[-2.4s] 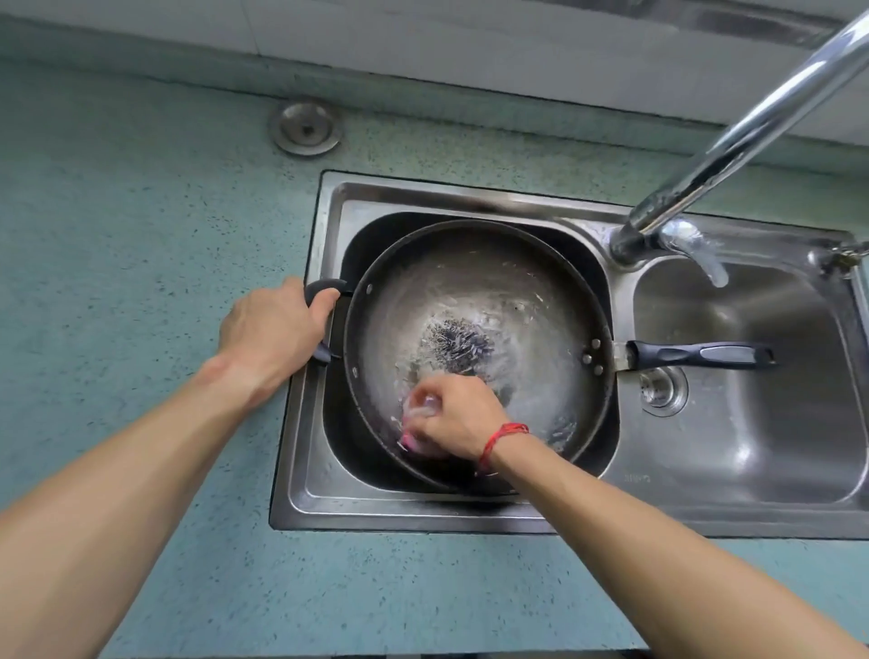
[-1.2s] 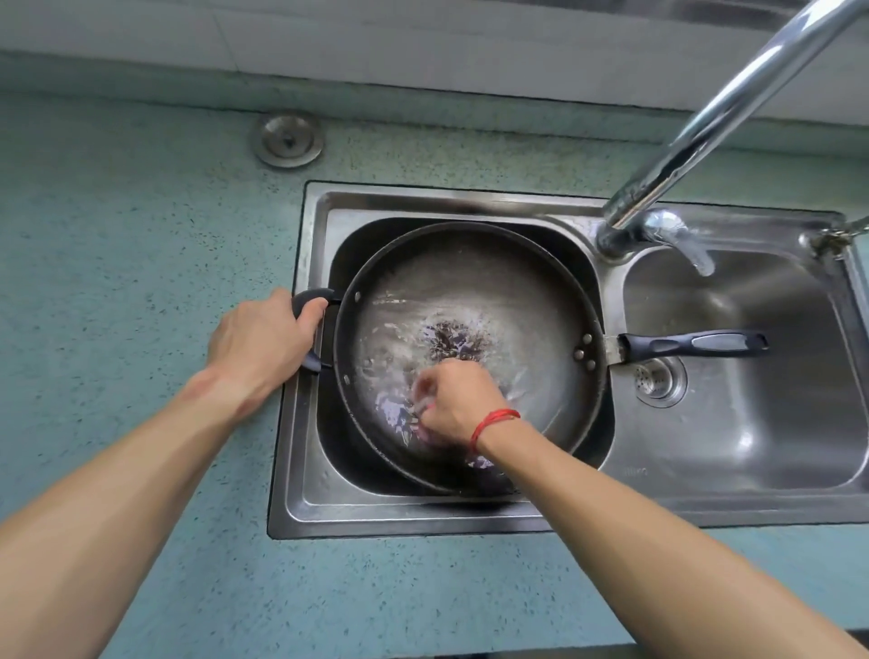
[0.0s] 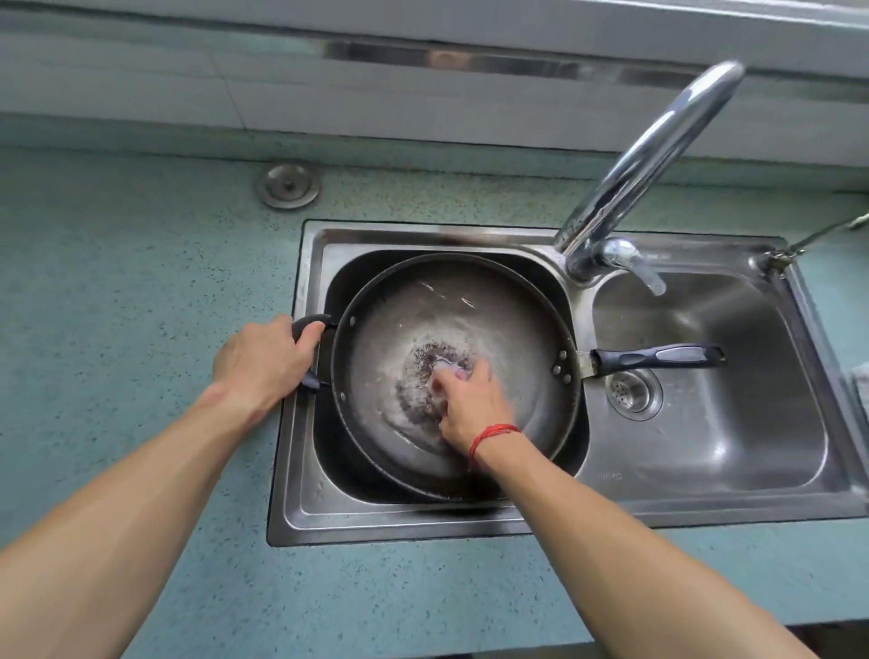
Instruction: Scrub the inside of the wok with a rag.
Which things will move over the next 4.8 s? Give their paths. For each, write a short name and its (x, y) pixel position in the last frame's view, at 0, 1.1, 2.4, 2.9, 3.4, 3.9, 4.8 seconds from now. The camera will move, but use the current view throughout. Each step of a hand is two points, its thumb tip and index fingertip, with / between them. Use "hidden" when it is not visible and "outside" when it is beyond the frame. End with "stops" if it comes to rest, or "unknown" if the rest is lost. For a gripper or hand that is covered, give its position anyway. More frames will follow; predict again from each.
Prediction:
pink and white rag: (449, 371) (514, 338) hidden hidden (462, 354) (470, 355) (478, 363)
left hand: (318, 313)/(296, 337) (494, 368)/(493, 302) (447, 395)/(461, 370) (455, 370)/(458, 350) (458, 408)/(457, 389) (465, 379)/(466, 336) (467, 401)/(463, 388)
right hand: (454, 414)/(440, 385) (525, 355)/(540, 309) (471, 424)/(485, 398) (469, 382)/(481, 381) (467, 366)/(473, 360) (478, 374)/(487, 372) (478, 363)/(487, 359)

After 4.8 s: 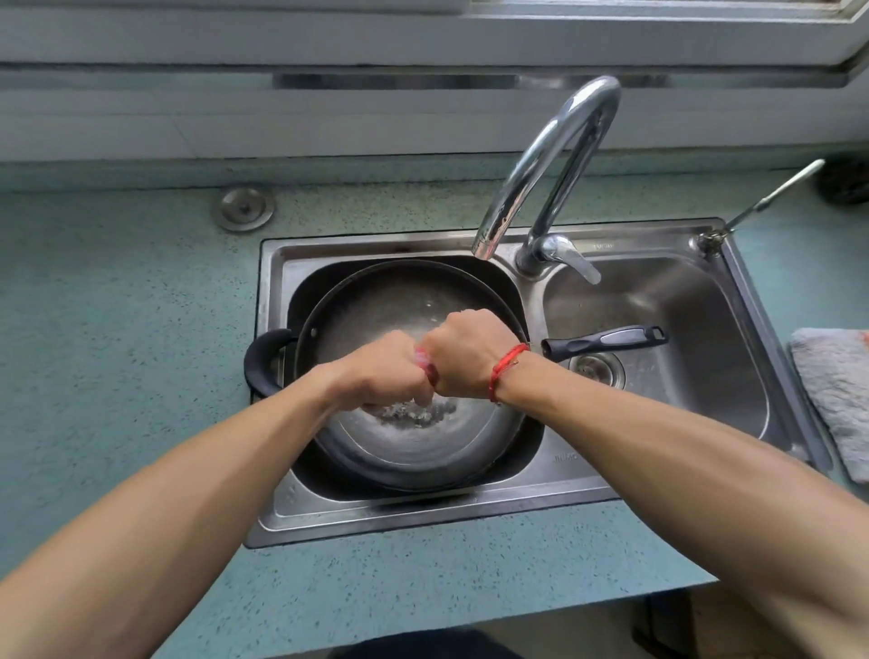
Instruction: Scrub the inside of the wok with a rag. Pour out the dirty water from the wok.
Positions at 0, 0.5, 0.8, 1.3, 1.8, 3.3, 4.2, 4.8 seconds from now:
dark metal wok with black handles: (413, 375) (413, 375) (413, 375) (413, 375) (413, 375) (411, 339) (401, 252) (391, 209)
pink and white rag: (425, 363) (421, 356) (421, 373) (412, 377) (275, 343) (225, 303) (179, 252) (155, 248)
left hand: (418, 398)/(409, 387) (421, 398)/(415, 382) (416, 400)/(412, 398) (390, 393)/(388, 392) (278, 363)/(275, 370) (262, 354)/(257, 347) (227, 289)/(209, 278) (214, 269)/(178, 245)
right hand: (427, 363)/(436, 358) (439, 350)/(441, 350) (442, 369)/(438, 357) (466, 381)/(438, 334) (561, 351)/(563, 339) (587, 308)/(594, 316) (600, 247)/(608, 251) (602, 232)/(602, 223)

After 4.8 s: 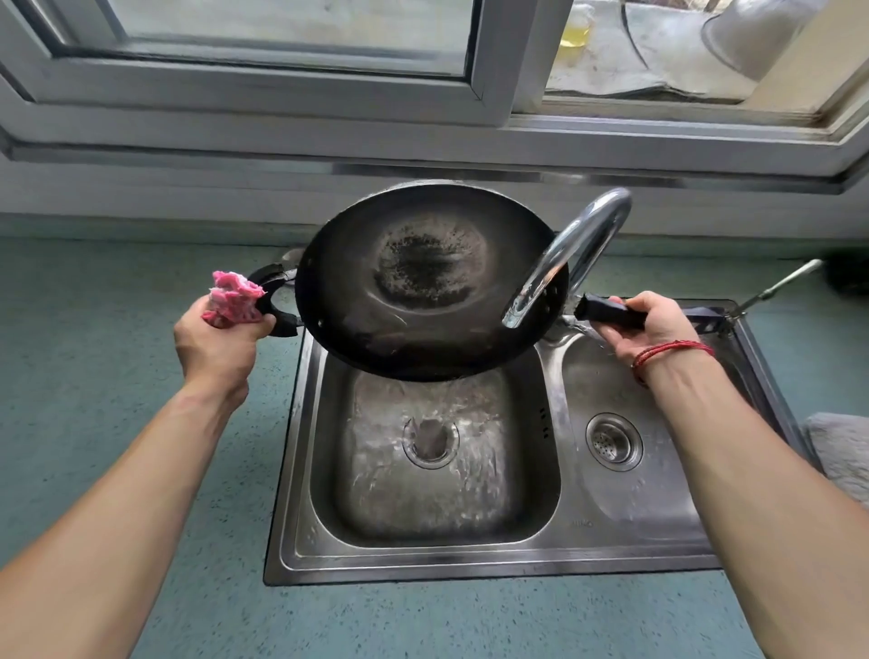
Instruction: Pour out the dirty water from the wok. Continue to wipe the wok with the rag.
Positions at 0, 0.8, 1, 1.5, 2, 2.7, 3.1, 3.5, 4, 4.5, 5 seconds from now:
dark metal wok with black handles: (432, 279) (420, 274) (421, 284) (428, 344) (434, 414) (429, 417) (430, 434) stops
pink and white rag: (234, 299) (221, 304) (225, 311) (242, 329) (269, 364) (275, 365) (322, 356) (402, 390) (414, 412) (427, 396) (428, 387)
left hand: (276, 319)/(252, 298) (267, 318)/(240, 302) (270, 327)/(244, 310) (280, 354)/(262, 343) (300, 386)/(287, 386) (293, 385)/(279, 385) (340, 381)/(324, 375) (425, 431)/(402, 396) (430, 443)/(411, 404) (367, 379)/(383, 391) (376, 355)/(376, 362)
right hand: (617, 308)/(617, 300) (605, 308)/(615, 297) (608, 317)/(613, 308) (608, 351)/(613, 345) (603, 395)/(605, 394) (597, 403)/(597, 407) (564, 398)/(555, 398) (430, 429)/(437, 402) (432, 415)/(434, 408) (479, 381)/(469, 392) (488, 373)/(453, 381)

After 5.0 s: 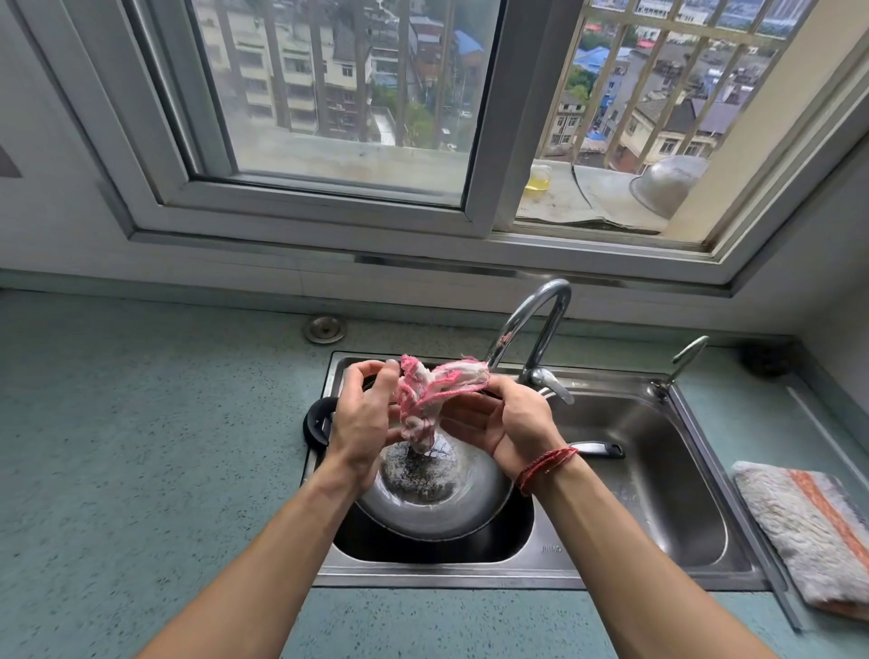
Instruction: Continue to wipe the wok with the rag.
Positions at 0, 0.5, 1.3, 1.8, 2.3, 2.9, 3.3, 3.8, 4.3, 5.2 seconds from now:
pink and white rag: (434, 390) (443, 398) (427, 417) (428, 434) (433, 426) (451, 416) (443, 424) (442, 426) (443, 428) (431, 472)
left hand: (404, 364)/(400, 374) (426, 388)/(423, 391) (373, 381)/(369, 369) (388, 441)/(380, 383) (377, 433)/(369, 389) (396, 406)/(404, 426) (441, 418)/(453, 420) (444, 445)/(445, 429) (447, 439)/(454, 431) (415, 458)/(419, 454)
right hand: (474, 384)/(451, 385) (438, 395)/(442, 405) (464, 453)/(458, 412) (476, 427)/(473, 409) (493, 420)/(459, 400) (460, 418)/(434, 391) (441, 411)/(429, 401) (458, 430)/(466, 420) (450, 427)/(443, 407) (433, 467)/(422, 459)

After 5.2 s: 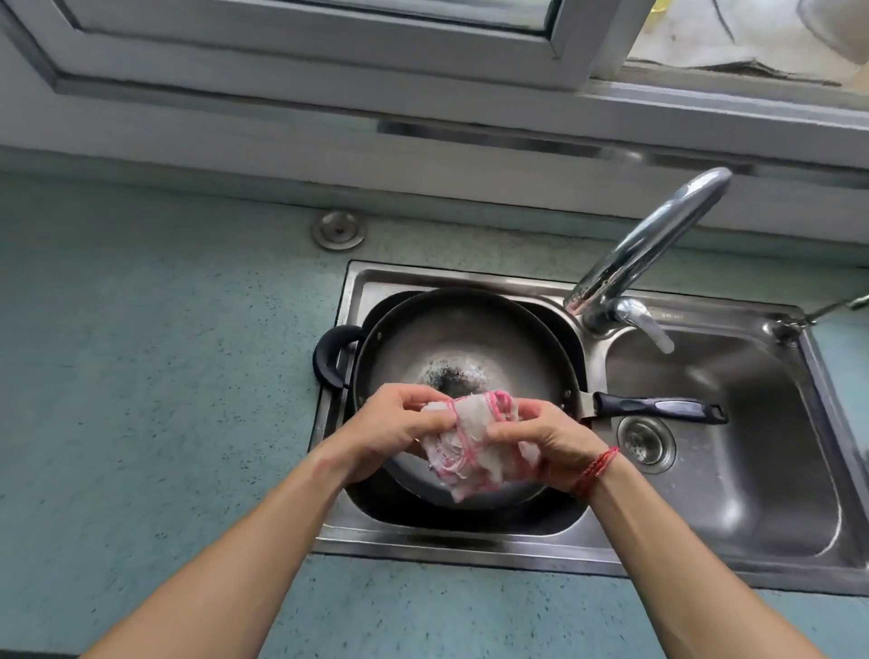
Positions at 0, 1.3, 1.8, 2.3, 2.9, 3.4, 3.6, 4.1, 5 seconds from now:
pink and white rag: (474, 444) (455, 397) (418, 381) (490, 397) (432, 356) (468, 445) (434, 421) (490, 420) (493, 426)
left hand: (453, 423)/(458, 416) (338, 321)/(326, 347) (343, 322)/(323, 351) (347, 321)/(325, 349) (345, 323)/(327, 354) (347, 321)/(326, 349) (345, 323)/(325, 352) stops
right hand: (479, 446)/(462, 422) (456, 411)/(458, 387) (420, 391)/(418, 381) (497, 400)/(493, 390) (440, 369)/(431, 357) (470, 448)/(477, 445) (442, 425)/(445, 425) (505, 419)/(494, 417) (489, 421)/(498, 420)

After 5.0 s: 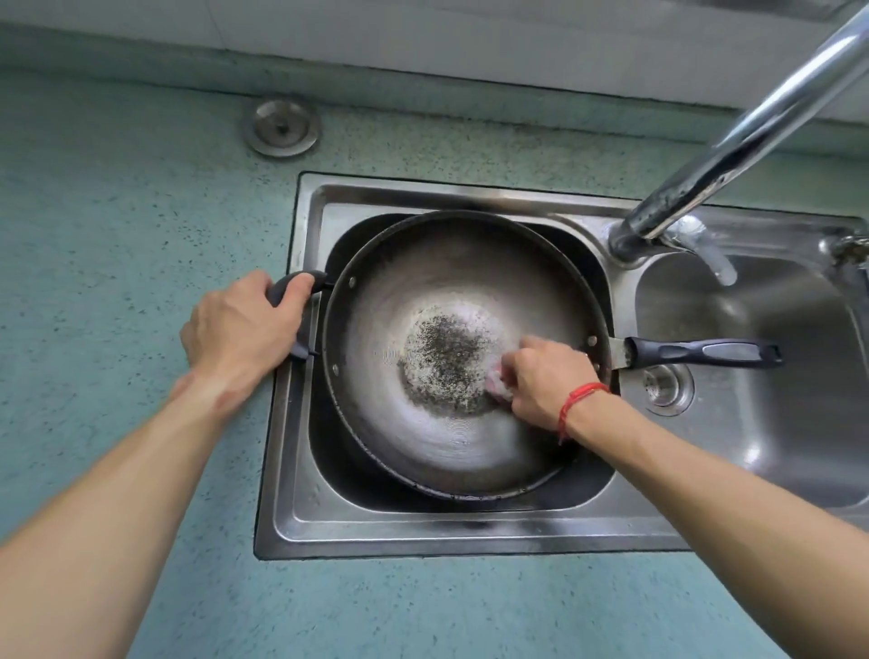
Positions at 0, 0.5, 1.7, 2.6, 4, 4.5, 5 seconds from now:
pink and white rag: (500, 382) (382, 310) (480, 272) (357, 312) (356, 309) (334, 397) (479, 499)
right hand: (495, 377)/(504, 375) (402, 321)/(388, 317) (490, 289)/(491, 279) (374, 329)/(359, 323) (356, 272)/(363, 284) (325, 388)/(338, 398) (471, 505)/(496, 504)

